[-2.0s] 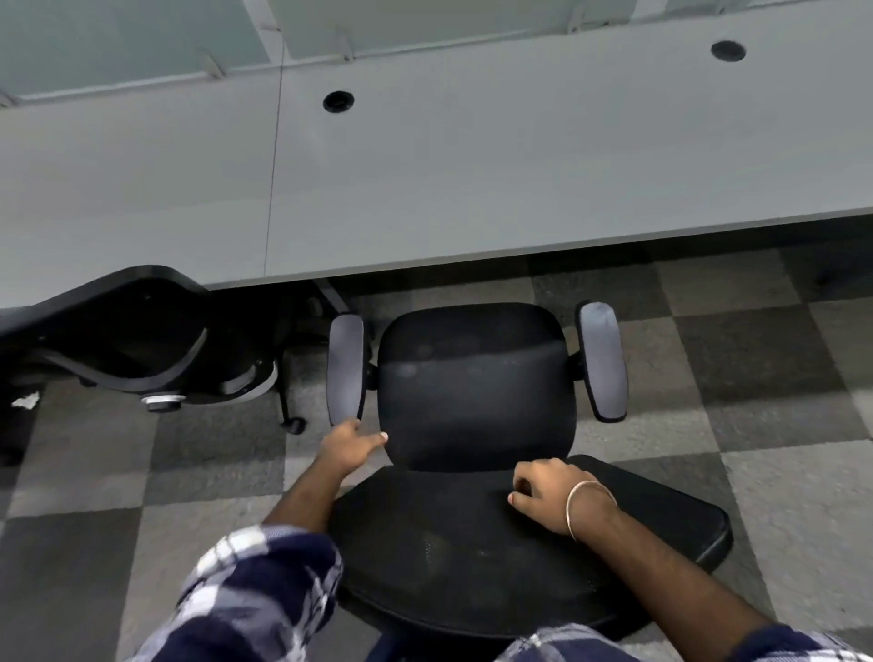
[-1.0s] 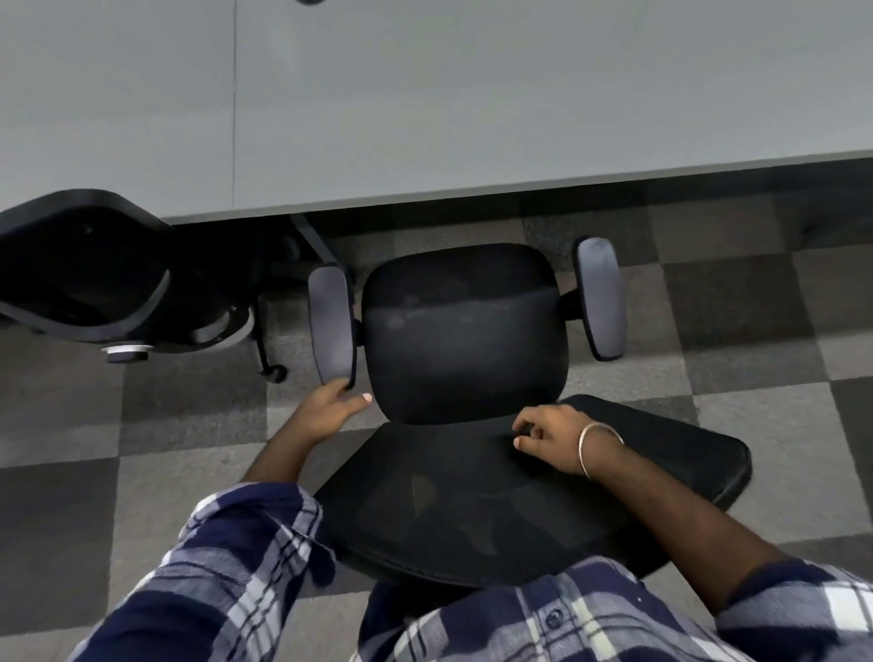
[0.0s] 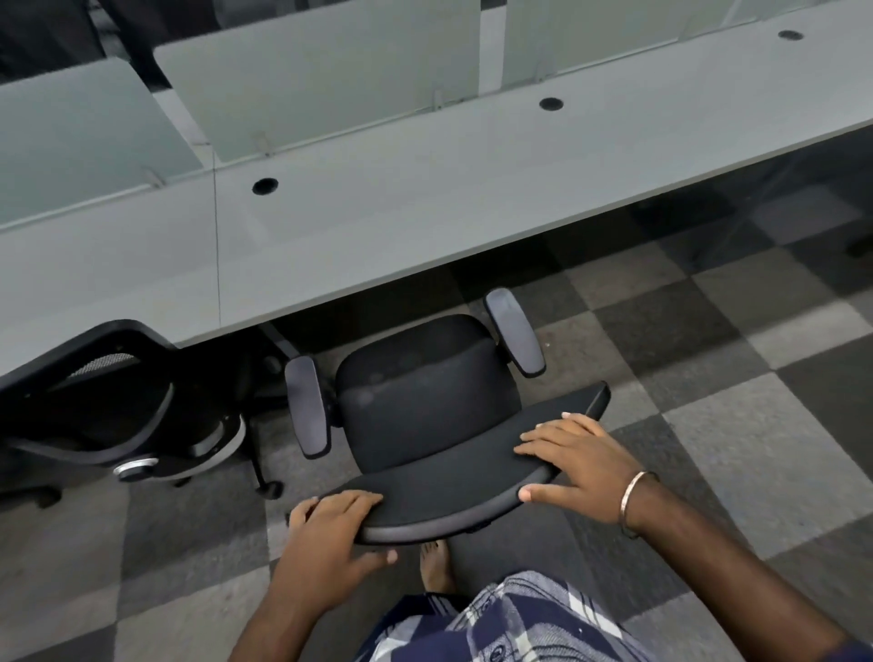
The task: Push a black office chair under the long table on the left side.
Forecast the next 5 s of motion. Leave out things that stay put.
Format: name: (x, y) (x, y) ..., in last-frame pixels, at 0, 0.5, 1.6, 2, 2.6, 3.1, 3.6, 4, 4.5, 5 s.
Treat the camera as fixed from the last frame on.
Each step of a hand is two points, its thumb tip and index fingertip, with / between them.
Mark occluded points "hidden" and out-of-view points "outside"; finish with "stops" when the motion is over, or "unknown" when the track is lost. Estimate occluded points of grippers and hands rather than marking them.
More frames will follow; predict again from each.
black office chair: (436, 444) (446, 443) (420, 368) (392, 355) (378, 324) (372, 312) (385, 324) (390, 312) (368, 319) (398, 308)
left hand: (399, 548)/(386, 495) (392, 545)/(399, 507) (351, 423)/(357, 397) (333, 402)/(341, 372) (311, 350)/(322, 325) (308, 322)/(314, 297) (313, 353)/(328, 326) (330, 327)/(342, 306) (291, 332)/(310, 309) (337, 331)/(350, 307)
right hand: (524, 491)/(516, 446) (531, 491)/(515, 429) (480, 402)/(457, 360) (459, 358)/(435, 329) (433, 298)/(414, 280) (427, 285)/(414, 259) (441, 312)/(436, 294) (445, 277)/(442, 260) (424, 309)/(412, 291) (451, 267)/(443, 252)

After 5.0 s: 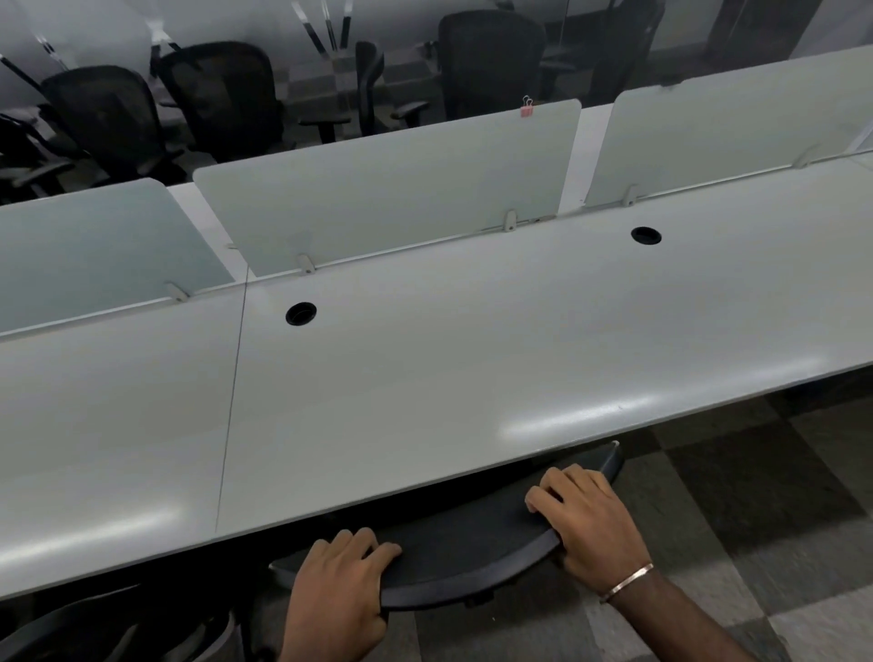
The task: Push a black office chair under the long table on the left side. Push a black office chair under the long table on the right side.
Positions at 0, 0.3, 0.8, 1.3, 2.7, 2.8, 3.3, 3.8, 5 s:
black office chair: (457, 543) (441, 526) (449, 543) (444, 543) (444, 572) (453, 577) (478, 586) (478, 586) hidden
left hand: (374, 638)/(395, 578) (352, 585)/(374, 537) (363, 620)/(379, 573) (380, 635)/(389, 577) (438, 658)/(432, 557) outside/(452, 569) outside outside outside
right hand: (550, 533)/(539, 508) (519, 516)/(518, 488) (546, 576)/(518, 528) (488, 606)/(490, 542) (501, 647)/(483, 554) (526, 659)/(505, 567) outside outside outside

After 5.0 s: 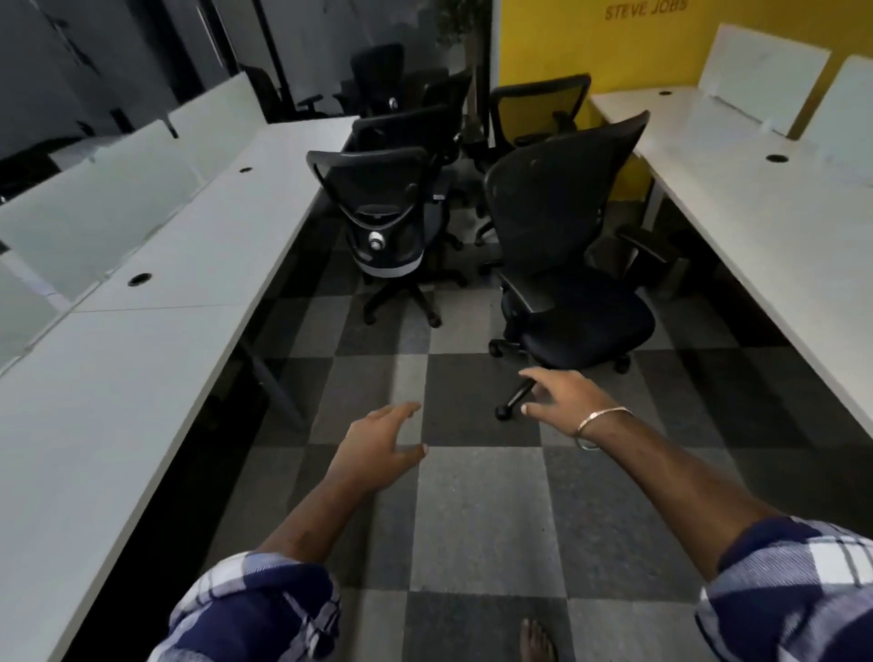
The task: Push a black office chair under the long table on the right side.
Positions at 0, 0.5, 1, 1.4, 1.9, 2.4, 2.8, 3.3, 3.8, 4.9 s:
black office chair: (566, 266) (566, 266) (566, 266) (568, 256) (575, 257) (559, 277) (548, 303) (566, 321) (562, 325) (547, 397)
left hand: (428, 443)/(420, 400) (463, 317)/(455, 295) (439, 237)/(437, 224) (455, 201)/(453, 191) (463, 194)/(461, 186) (464, 198)/(464, 190) (470, 222)/(471, 206) (505, 243)/(518, 226) (523, 270)/(526, 259) (551, 390)/(535, 363)
right hand: (525, 410)/(523, 375) (522, 284)/(523, 270) (485, 217)/(498, 227) (489, 174)/(501, 183) (492, 174)/(499, 183) (480, 199)/(488, 206) (516, 246)/(517, 248) (600, 270)/(598, 266) (620, 283)/(614, 276) (659, 396)/(636, 374)

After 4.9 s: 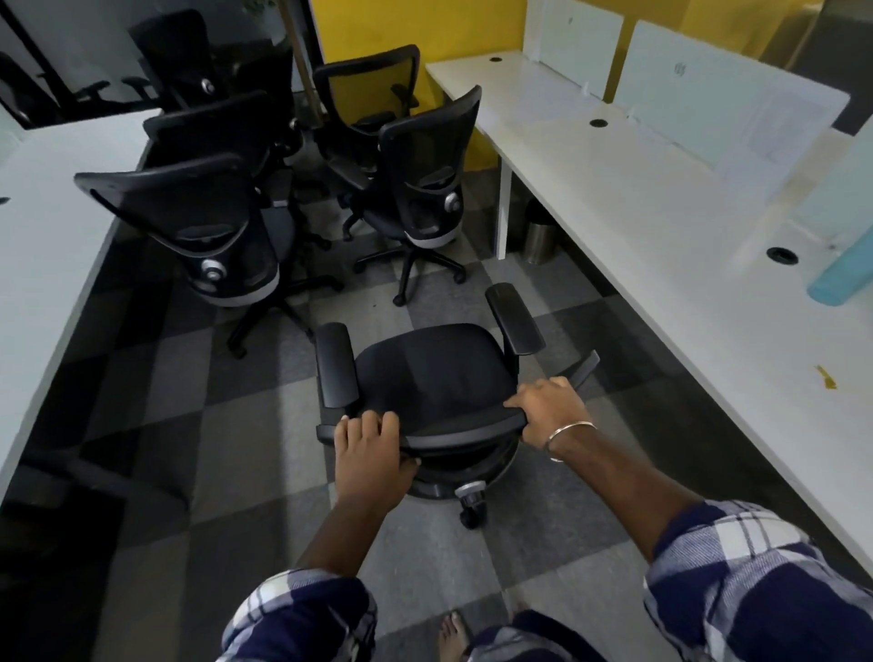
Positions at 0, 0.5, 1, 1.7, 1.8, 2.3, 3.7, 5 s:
black office chair: (436, 410) (510, 526) outside outside outside hidden hidden hidden
left hand: (416, 458)/(394, 427) (472, 592)/(427, 559) outside outside outside unknown
right hand: (528, 427)/(504, 404) (568, 554)/(556, 502) outside outside outside unknown

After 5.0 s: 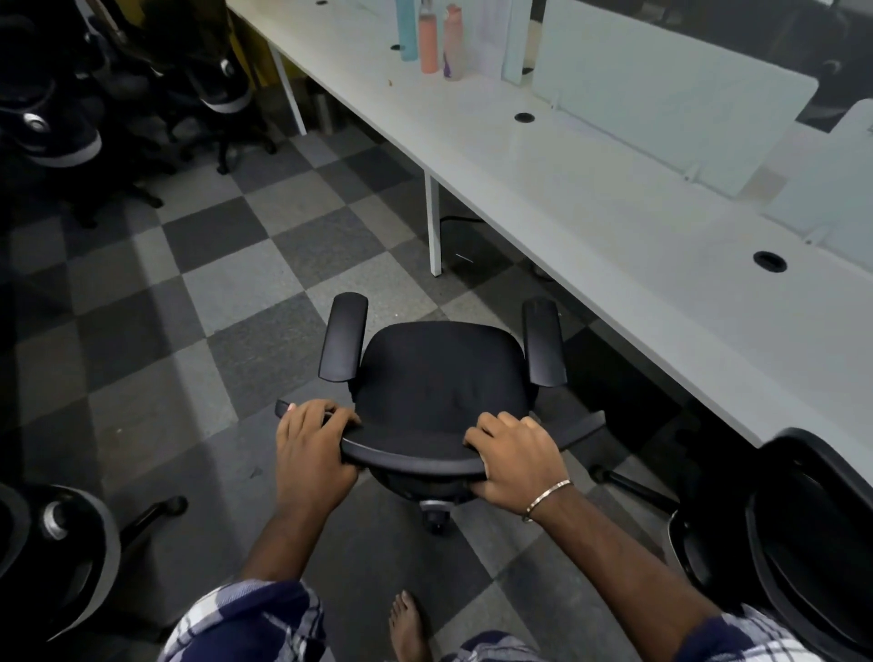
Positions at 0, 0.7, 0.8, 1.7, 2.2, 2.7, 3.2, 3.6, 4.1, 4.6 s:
black office chair: (439, 416) (407, 341) (405, 322) (384, 245) (344, 235) (353, 220) (403, 190) (418, 176) (407, 179) (400, 184)
left hand: (342, 464)/(353, 432) (330, 369)/(344, 339) (334, 354)/(347, 324) (310, 256)/(333, 233) (280, 236)/(312, 219) (295, 206)/(328, 198) (362, 170)/(384, 164) (374, 152)/(399, 149) (367, 162)/(393, 156) (358, 159)/(380, 159)
right hand: (477, 486)/(479, 454) (428, 388)/(446, 359) (427, 368)/(445, 342) (378, 274)/(404, 262) (319, 267)/(351, 267) (330, 243)/(359, 243) (391, 193)/(418, 197) (406, 180)/(433, 189) (395, 192)/(421, 197) (374, 195)/(395, 200)

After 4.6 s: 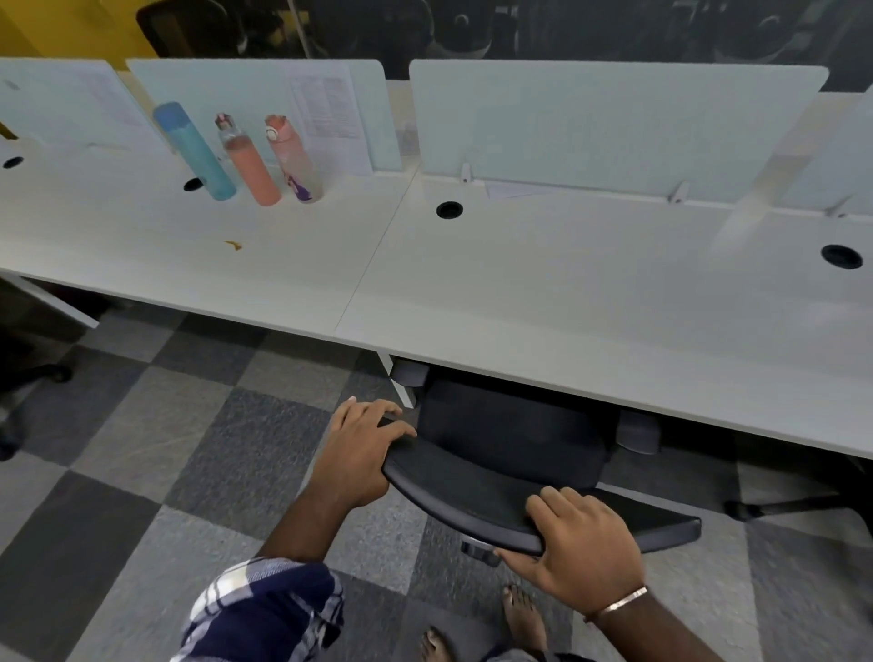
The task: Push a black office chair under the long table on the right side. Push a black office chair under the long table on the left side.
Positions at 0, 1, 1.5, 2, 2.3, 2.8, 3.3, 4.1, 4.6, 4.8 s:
black office chair: (502, 475) (554, 457) (551, 477) (424, 469) (424, 469) hidden hidden hidden hidden hidden
left hand: (382, 466)/(411, 436) (449, 462)/(463, 406) (412, 519)/(388, 444) (208, 625)/(170, 581) outside outside outside outside outside outside
right hand: (504, 546)/(547, 532) (579, 495)/(620, 472) (514, 461)/(528, 473) (270, 529)/(275, 519) (153, 560)/(151, 544) (23, 528)/(29, 518) outside outside outside outside

